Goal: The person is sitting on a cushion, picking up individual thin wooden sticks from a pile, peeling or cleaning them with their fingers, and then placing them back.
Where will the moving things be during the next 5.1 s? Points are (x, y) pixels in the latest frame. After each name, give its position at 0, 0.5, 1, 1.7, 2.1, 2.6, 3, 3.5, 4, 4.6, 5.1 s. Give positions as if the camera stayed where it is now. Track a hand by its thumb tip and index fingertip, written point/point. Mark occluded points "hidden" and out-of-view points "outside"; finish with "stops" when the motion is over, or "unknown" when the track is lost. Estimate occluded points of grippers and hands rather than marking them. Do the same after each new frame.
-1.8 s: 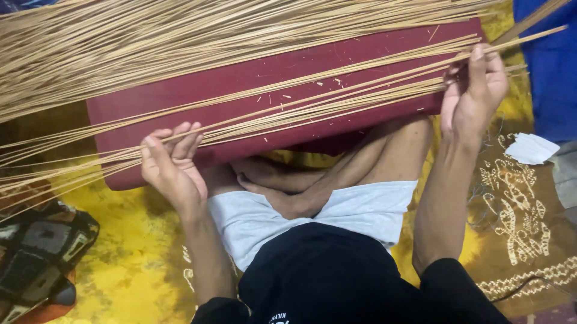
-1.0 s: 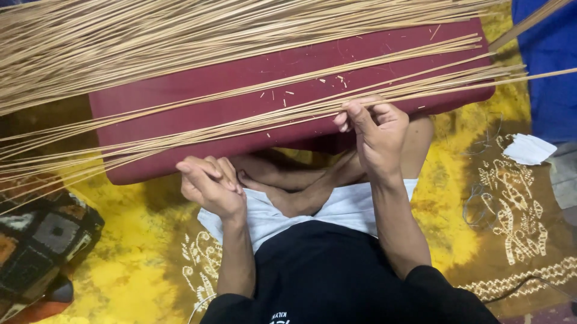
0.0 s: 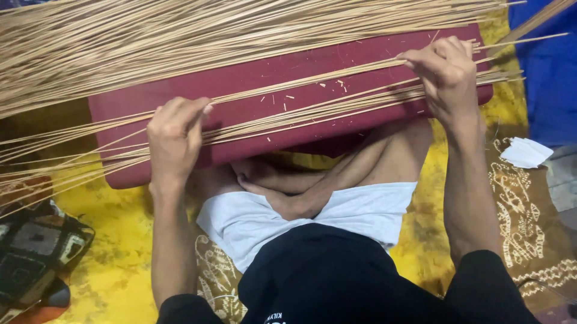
left hand: (206, 106)/(211, 103) (212, 102)/(208, 94) (210, 104)/(209, 95) (207, 102)/(206, 100) (205, 101)/(203, 98) (206, 99)/(207, 95) (201, 97)/(202, 97) (204, 97)/(205, 93) (202, 99)/(204, 98) stops
right hand: (405, 61)/(405, 56) (396, 59)/(399, 49) (415, 62)/(417, 48) (433, 56)/(440, 45) (438, 55)/(452, 40) (445, 53)/(456, 36) (430, 55)/(428, 49) (429, 48)/(432, 41) (420, 60)/(423, 49) (423, 47)/(426, 49) (421, 51)/(422, 46)

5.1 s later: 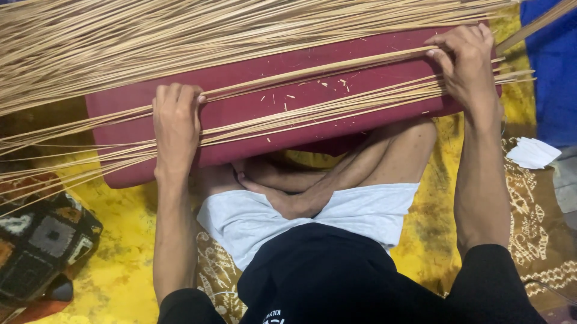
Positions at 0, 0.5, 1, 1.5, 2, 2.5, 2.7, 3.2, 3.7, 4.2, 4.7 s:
left hand: (201, 94)/(200, 96) (198, 93)/(199, 95) (197, 93)/(199, 92) (200, 94)/(201, 91) (201, 94)/(200, 92) (200, 91)/(198, 93) (198, 92)/(199, 90) (200, 93)/(201, 93) (200, 94)/(200, 93) (202, 95)/(202, 88) (214, 102)/(204, 93)
right hand: (427, 51)/(429, 45) (421, 55)/(428, 48) (425, 55)/(428, 49) (428, 54)/(431, 48) (430, 51)/(431, 47) (424, 54)/(433, 48) (419, 57)/(430, 49) (423, 46)/(428, 51) (423, 45)/(430, 47) (423, 46)/(429, 46) (415, 59)/(421, 50)

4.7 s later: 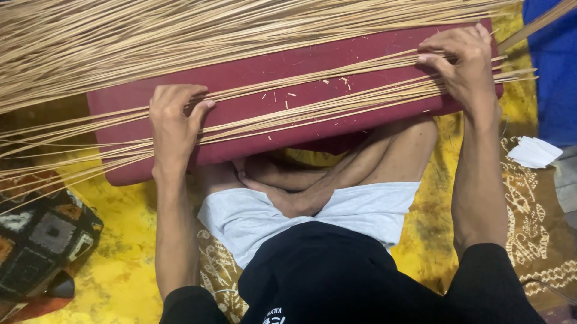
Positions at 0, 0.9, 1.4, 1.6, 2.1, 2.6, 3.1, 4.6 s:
thin wooden stick: hidden (314, 32) (337, 24) (352, 35) (363, 93) (378, 112) (390, 110) (407, 128)
left hand: (215, 100)/(206, 91) (206, 73)/(201, 64) (174, 48)/(198, 54) (175, 52)/(196, 60) (152, 116)/(172, 106) (168, 134)/(190, 127) (203, 139)/(217, 138) (253, 154)/(263, 156)
right hand: (417, 57)/(423, 49) (371, 9)/(382, 2) outside (513, 6)/(522, 26) (509, 65)/(486, 67) (454, 95)/(432, 104) (467, 97)/(451, 93) (373, 123)/(356, 134)

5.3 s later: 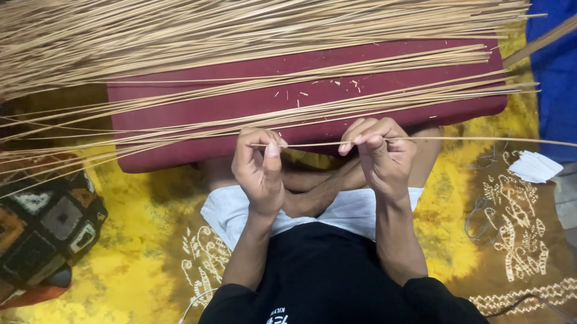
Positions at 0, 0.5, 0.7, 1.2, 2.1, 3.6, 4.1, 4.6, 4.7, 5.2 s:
thin wooden stick: (415, 138) (413, 130) (414, 130) (417, 127) (422, 128) (433, 110) (430, 135) (430, 134) (430, 130) (435, 117)
left hand: (271, 141)/(275, 145) (271, 148)/(279, 134) (280, 139)/(285, 141) (271, 155)/(285, 136) (270, 145)/(276, 133) (302, 145)/(301, 154) (291, 146)/(294, 156) (287, 146)/(288, 156) (291, 146)/(291, 155) (300, 148)/(300, 157)
right hand: (375, 136)/(358, 146) (376, 128)/(358, 138) (379, 126)/(361, 137) (383, 123)/(365, 133) (381, 126)/(364, 138) (321, 132)/(308, 150) (302, 148)/(301, 151) (308, 145)/(303, 144) (308, 142)/(299, 150) (318, 136)/(306, 151)

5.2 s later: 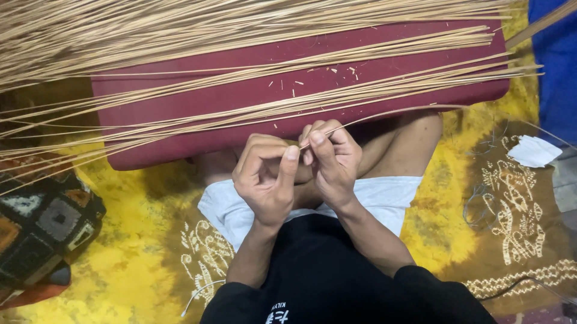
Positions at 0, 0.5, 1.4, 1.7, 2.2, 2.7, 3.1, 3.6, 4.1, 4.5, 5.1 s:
thin wooden stick: (437, 106) (428, 128) (409, 135) (408, 132) (410, 125) (391, 134) (391, 131) (388, 142) (384, 131) (370, 138) (365, 144)
left hand: (295, 142)/(296, 151) (274, 146)/(279, 153) (290, 142)/(292, 146) (284, 142)/(288, 148) (310, 144)/(308, 154) (289, 140)/(287, 148) (289, 144)/(288, 150) (313, 147)/(309, 145) (304, 144)/(305, 148) (276, 137)/(282, 139) (301, 142)/(304, 143)
right hand: (314, 129)/(302, 145) (314, 139)/(304, 143) (306, 140)/(300, 142) (315, 138)/(297, 148) (334, 122)/(313, 146) (323, 137)/(316, 145) (329, 132)/(315, 143) (323, 141)/(310, 155) (345, 127)/(334, 145) (352, 128)/(332, 139) (334, 138)/(318, 146)

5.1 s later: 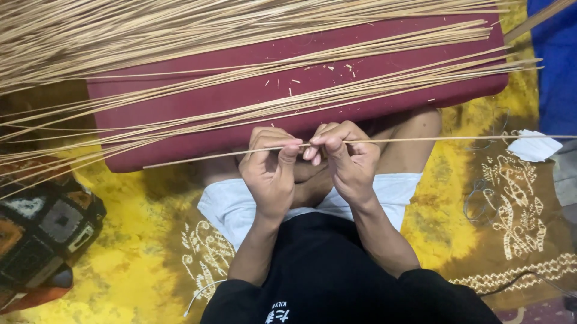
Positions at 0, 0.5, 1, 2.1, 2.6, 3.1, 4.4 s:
thin wooden stick: (361, 141) (358, 144) (348, 140) (352, 136) (351, 137) (332, 140) (304, 144)
left hand: (296, 141)/(300, 142) (272, 152)/(295, 145) (267, 152)/(288, 158) (283, 154)/(293, 150) (271, 147)/(284, 145) (292, 141)/(289, 146) (279, 141)/(268, 145)
right hand: (329, 136)/(314, 145) (321, 141)/(305, 148) (328, 135)/(315, 141) (307, 147)/(306, 153) (312, 148)/(314, 149) (330, 138)/(320, 139) (343, 132)/(323, 140)

